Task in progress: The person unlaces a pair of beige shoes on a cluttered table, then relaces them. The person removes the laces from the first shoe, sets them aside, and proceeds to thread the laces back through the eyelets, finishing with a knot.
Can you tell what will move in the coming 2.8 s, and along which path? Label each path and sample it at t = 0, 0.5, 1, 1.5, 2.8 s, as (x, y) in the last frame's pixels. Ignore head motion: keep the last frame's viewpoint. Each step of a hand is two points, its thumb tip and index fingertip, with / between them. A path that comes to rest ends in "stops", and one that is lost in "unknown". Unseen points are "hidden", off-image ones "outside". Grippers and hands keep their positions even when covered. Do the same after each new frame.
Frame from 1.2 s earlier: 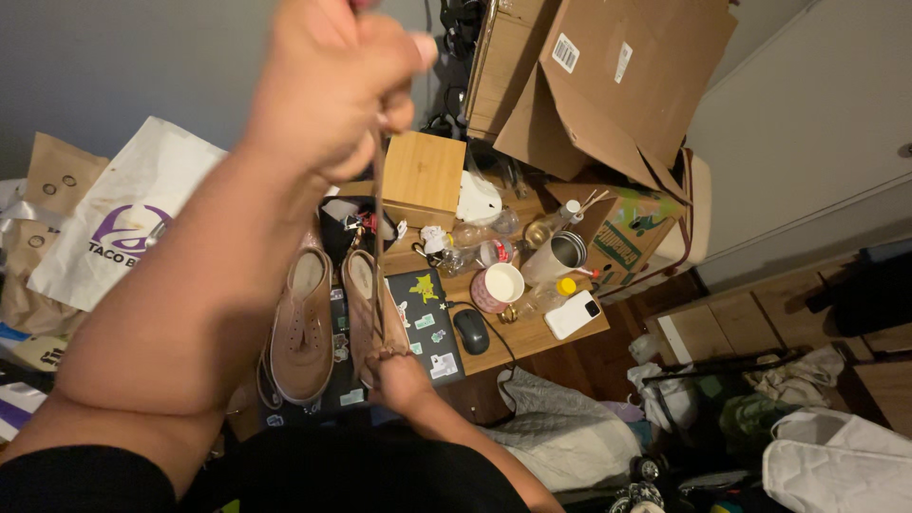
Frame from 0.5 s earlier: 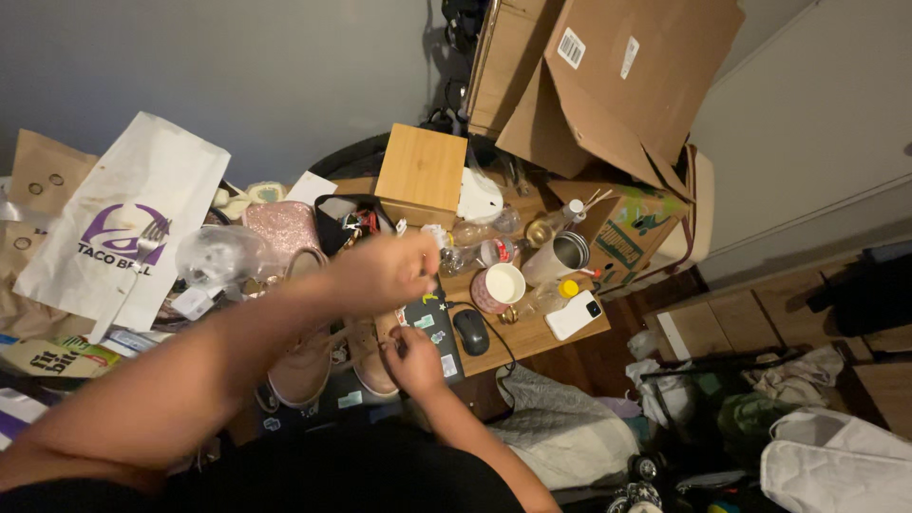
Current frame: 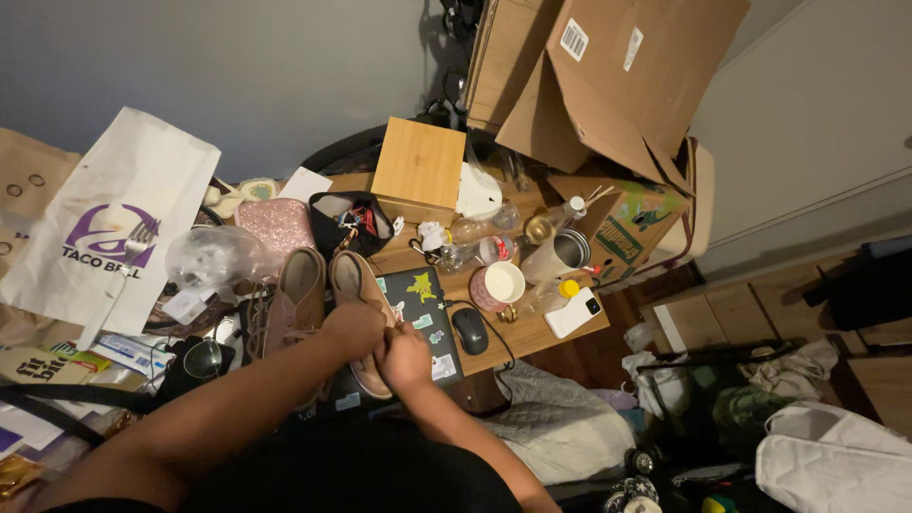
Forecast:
right hand: (380, 341)/(386, 338) (388, 338)/(395, 339) (390, 339)/(397, 337) (389, 342)/(392, 338) (369, 367)/(375, 350)

